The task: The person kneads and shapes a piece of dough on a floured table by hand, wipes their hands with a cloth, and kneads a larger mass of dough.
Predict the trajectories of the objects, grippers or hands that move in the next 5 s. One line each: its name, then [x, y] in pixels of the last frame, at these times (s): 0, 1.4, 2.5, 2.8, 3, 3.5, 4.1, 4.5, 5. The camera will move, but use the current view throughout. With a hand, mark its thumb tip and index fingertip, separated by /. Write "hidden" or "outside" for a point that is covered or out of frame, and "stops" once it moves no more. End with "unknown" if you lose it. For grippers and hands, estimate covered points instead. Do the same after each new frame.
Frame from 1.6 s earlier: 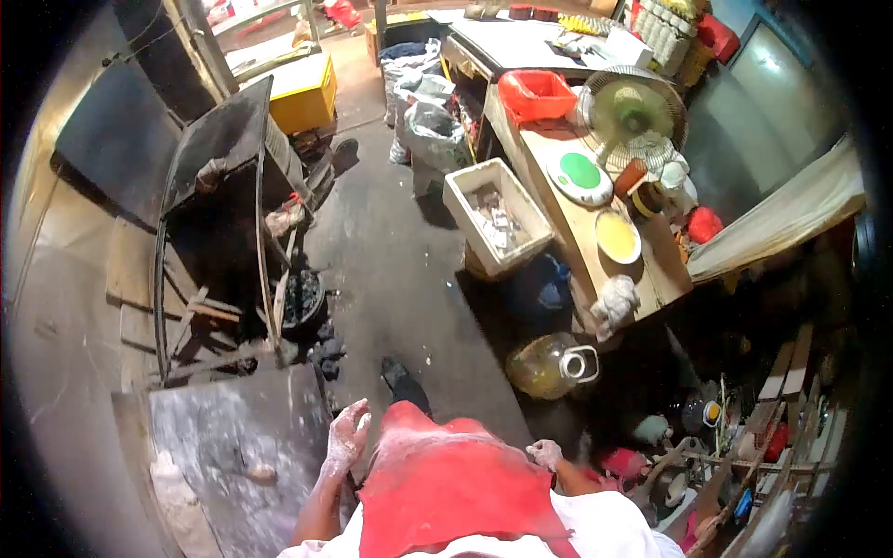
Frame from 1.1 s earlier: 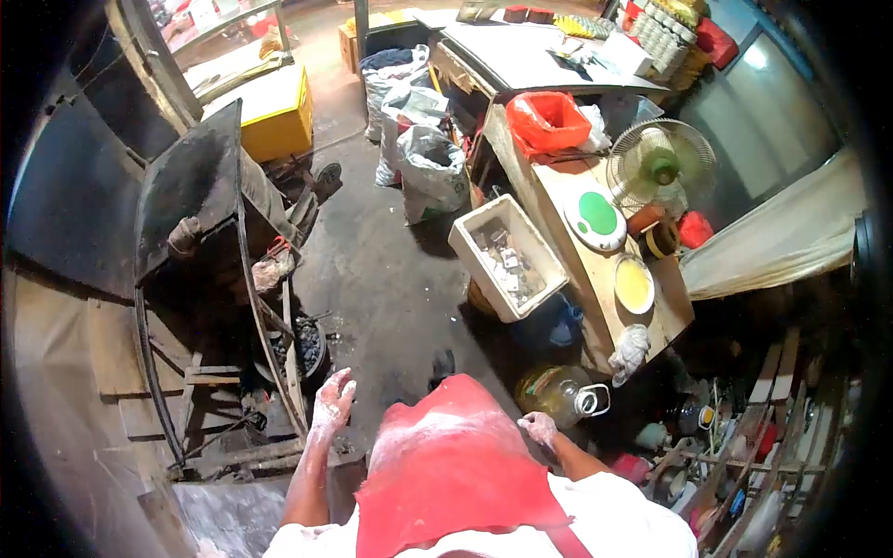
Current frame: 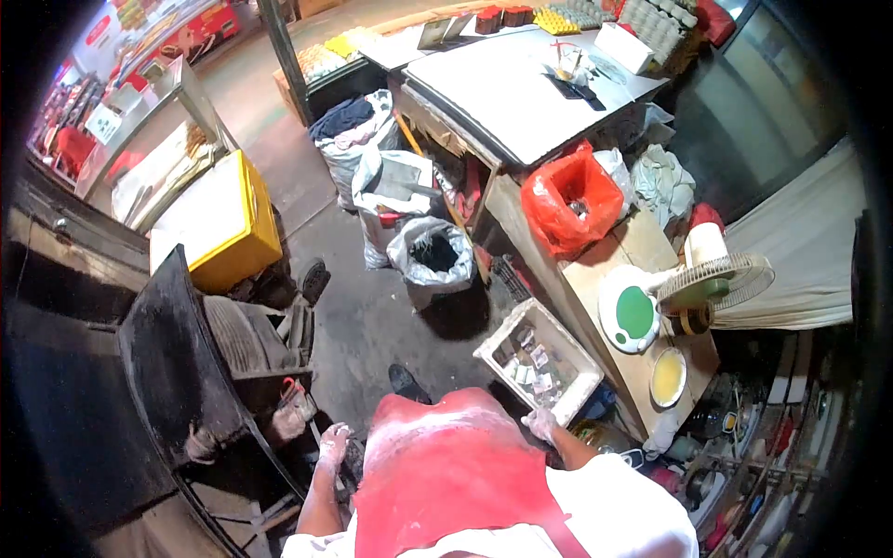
pink and white cloth: [359, 135] [359, 135] [369, 123] [393, 139] [435, 179] [431, 222] [351, 343] [283, 386] [592, 223]
left hand: [345, 428]/[345, 424] [340, 152]/[342, 160] [366, 138]/[368, 140] [371, 144]/[380, 146] [388, 176]/[394, 172] [357, 230]/[366, 236] [311, 373]/[349, 348] [254, 434]/[297, 383] [441, 557]/[532, 464]
right hand: [520, 417]/[528, 424] [457, 334]/[459, 344] [446, 331]/[453, 340] [466, 266]/[464, 273] [462, 187]/[445, 192] [447, 223]/[441, 215] [374, 315]/[360, 301] [421, 311]/[418, 303] [441, 343]/[435, 331]

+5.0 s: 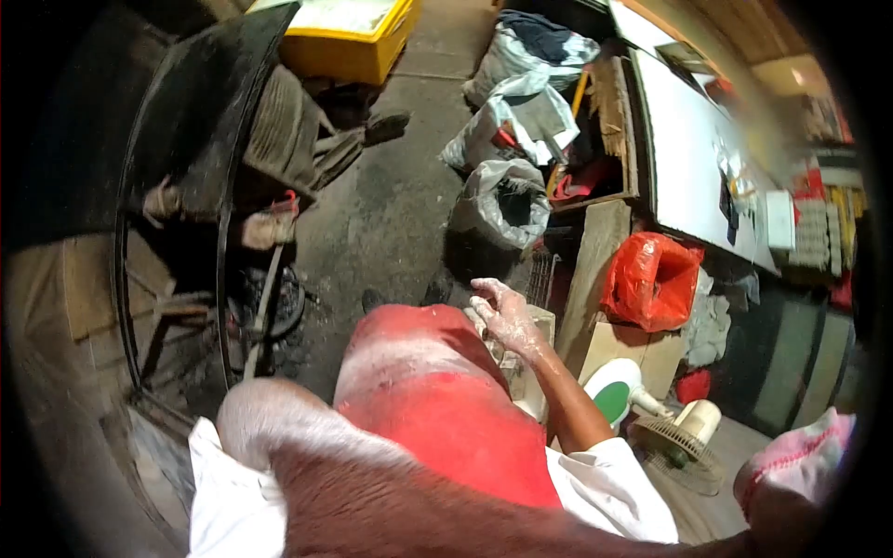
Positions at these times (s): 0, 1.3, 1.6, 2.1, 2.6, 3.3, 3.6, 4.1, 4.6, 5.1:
pink and white cloth: [798, 465] hidden [422, 540] outside [130, 511] [416, 260] [432, 261] [431, 268] [664, 205] [676, 181]
left hand: outside outside outside outside [212, 554]/[249, 499] [376, 246]/[394, 234] [388, 248]/[373, 228] [417, 274]/[425, 262] [361, 258]/[364, 258] [320, 399]/[319, 396]
right hand: [475, 300]/[477, 281] [474, 300]/[478, 287] [469, 304]/[475, 291] [475, 302]/[477, 291] [472, 301]/[475, 289] [428, 287]/[422, 244] [445, 281]/[439, 242] [451, 279]/[459, 237] [679, 214]/[664, 198] [485, 322]/[482, 306]

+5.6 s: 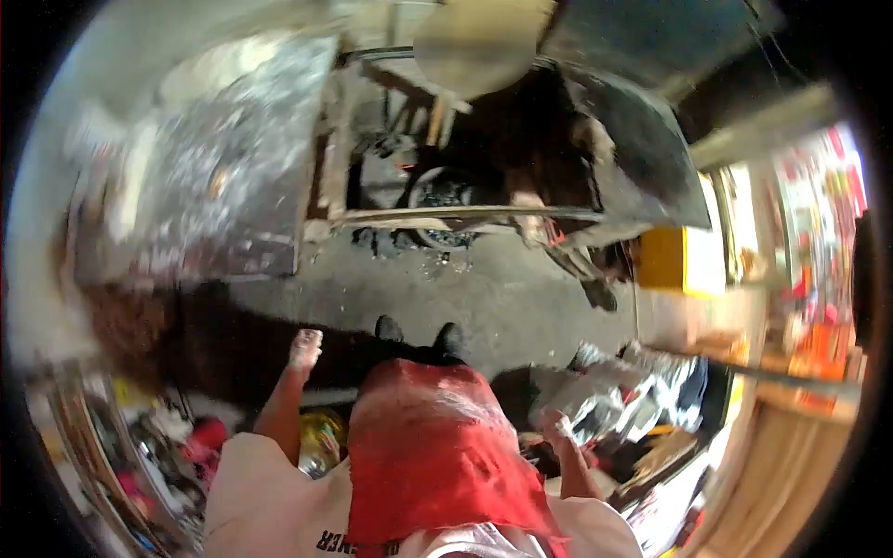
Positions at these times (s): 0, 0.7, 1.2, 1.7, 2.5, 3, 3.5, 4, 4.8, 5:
left hand: [319, 334]/[321, 337] [349, 470]/[353, 465] [262, 470]/[264, 467] [184, 404]/[193, 401] [113, 213]/[113, 213] [112, 229]/[111, 222] [140, 162]/[143, 150] [132, 188]/[140, 178] [132, 220]/[133, 201] [136, 203]/[135, 188]
right hand: [539, 414]/[540, 417] [300, 278]/[295, 253] [224, 270]/[216, 233] [207, 201]/[221, 175] [123, 212]/[143, 193] [119, 230]/[135, 212] [117, 160]/[122, 144] [116, 185]/[121, 169] [99, 202]/[102, 194] [109, 187]/[110, 181]

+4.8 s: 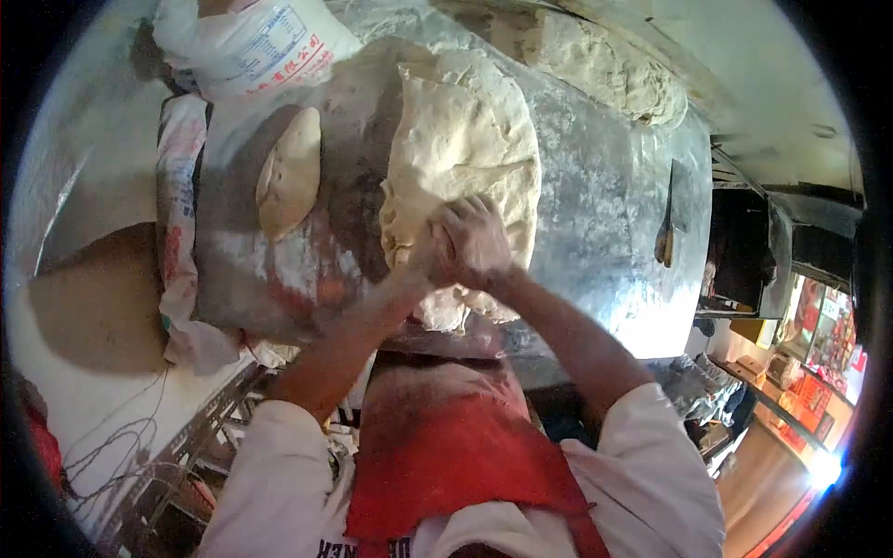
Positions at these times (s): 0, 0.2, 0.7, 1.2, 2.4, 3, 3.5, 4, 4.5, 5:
large slab of dough: [460, 179] [453, 173] [462, 150] [468, 143] [465, 176] [457, 162] [455, 146] [450, 158] [457, 175] [474, 164]
left hand: [462, 255]/[458, 218] [440, 211]/[423, 177] [499, 126]/[495, 110] [501, 146]/[502, 137] [483, 278]/[478, 265] [481, 175]/[473, 159] [433, 128]/[427, 111] [446, 222]/[430, 196] [445, 255]/[435, 230] [531, 248]/[528, 230]
right hand: [434, 235]/[434, 213] [398, 178]/[400, 165] [466, 73]/[476, 76] [489, 100]/[491, 95] [467, 261]/[474, 254] [426, 135]/[438, 142] [403, 84]/[409, 77] [404, 166]/[410, 162] [416, 233]/[420, 225] [527, 200]/[529, 203]

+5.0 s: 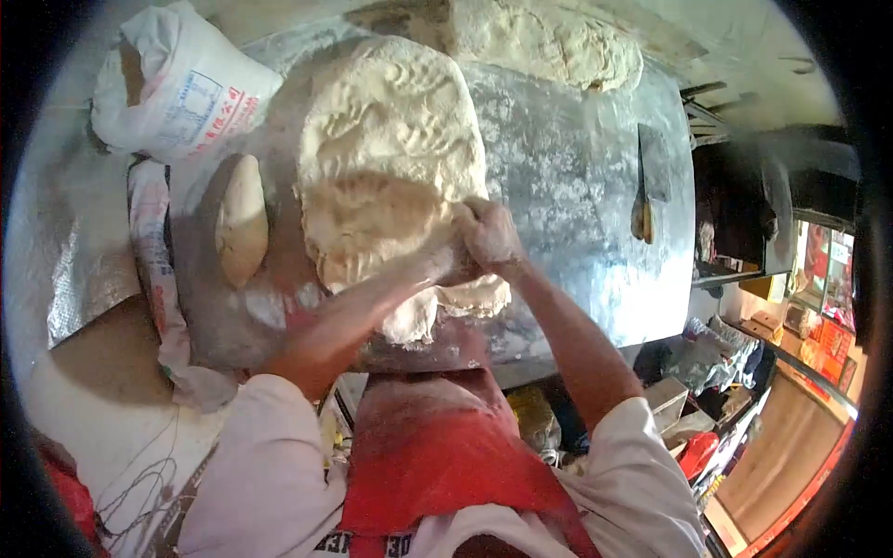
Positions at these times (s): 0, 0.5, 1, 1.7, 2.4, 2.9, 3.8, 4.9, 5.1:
large slab of dough: [396, 181] [394, 176] [401, 162] [390, 161] [393, 167] [391, 176] [392, 166] stops
small oval piece of dough: [241, 220] [241, 220] [241, 220] [241, 220] [241, 220] [241, 220] [250, 232] [389, 253] [389, 257]
left hand: [480, 253]/[476, 234] [462, 158]/[454, 148] [448, 93]/[444, 85] [390, 105]/[377, 80] [428, 217]/[415, 198] [420, 266]/[407, 247] [253, 232]/[228, 209] [339, 258]/[346, 252] [352, 263]/[354, 242]
right hand: [457, 208]/[463, 209] [426, 120]/[434, 131] [418, 70]/[424, 59] [342, 71]/[351, 73] [396, 196]/[395, 187] [390, 256]/[389, 245] [367, 297]/[378, 276] [432, 295]/[431, 265] [439, 292]/[435, 260]

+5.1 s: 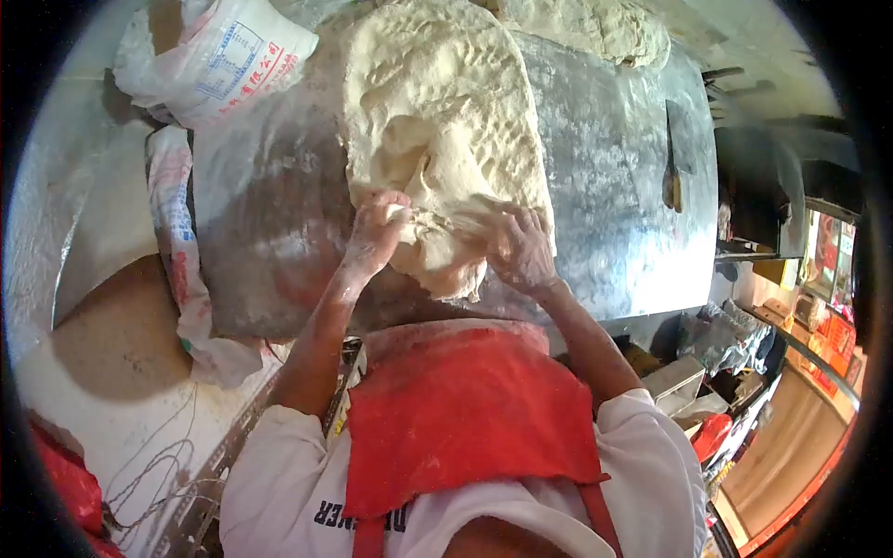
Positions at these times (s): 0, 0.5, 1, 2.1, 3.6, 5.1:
small oval piece of dough: [441, 209] [453, 203] [481, 193] [286, 186] [518, 145] [482, 137]
left hand: [404, 214]/[405, 194] [443, 203]/[435, 172] [476, 187]/[467, 162] [304, 203]/[291, 176] [386, 96]/[384, 63] [442, 132]/[422, 112]
right hand: [493, 245]/[490, 212] [468, 196]/[493, 169] [491, 154]/[505, 144] [326, 200]/[330, 187] [536, 147]/[536, 144] [475, 170]/[462, 127]

